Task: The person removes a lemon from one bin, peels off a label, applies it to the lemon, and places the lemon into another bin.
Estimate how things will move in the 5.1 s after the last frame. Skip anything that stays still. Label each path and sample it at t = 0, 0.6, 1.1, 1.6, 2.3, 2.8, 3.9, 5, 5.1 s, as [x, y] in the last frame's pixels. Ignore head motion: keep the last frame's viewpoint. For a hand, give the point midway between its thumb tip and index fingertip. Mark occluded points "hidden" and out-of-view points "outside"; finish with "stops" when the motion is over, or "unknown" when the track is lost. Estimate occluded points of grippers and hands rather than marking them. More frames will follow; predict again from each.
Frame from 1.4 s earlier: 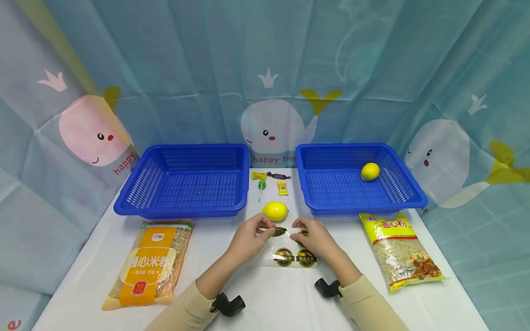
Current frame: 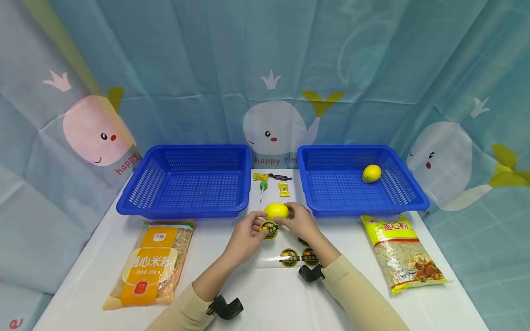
yellow lemon: [277, 212] [280, 216] [280, 223] [279, 227] [280, 227] [282, 227] [283, 225] [282, 219] [282, 219]
round black and gold label: [269, 230] [265, 229] [269, 226] [270, 227] [277, 227] [281, 226] [284, 223] [283, 218] [282, 217]

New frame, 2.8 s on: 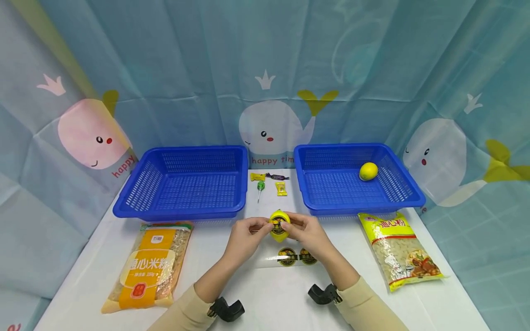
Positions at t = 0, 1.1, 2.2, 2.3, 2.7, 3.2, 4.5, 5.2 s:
yellow lemon: [279, 226] [280, 224] [279, 219] [279, 218] [277, 217] [276, 217] [277, 215] [301, 203]
round black and gold label: [278, 225] [282, 222] [280, 218] [279, 216] [276, 213] [276, 212] [278, 211] [301, 199]
left hand: [268, 228] [270, 225] [267, 221] [268, 220] [272, 219] [270, 218] [272, 216] [295, 204]
right hand: [275, 220] [273, 219] [277, 211] [278, 211] [277, 211] [312, 194] [413, 181] [412, 192]

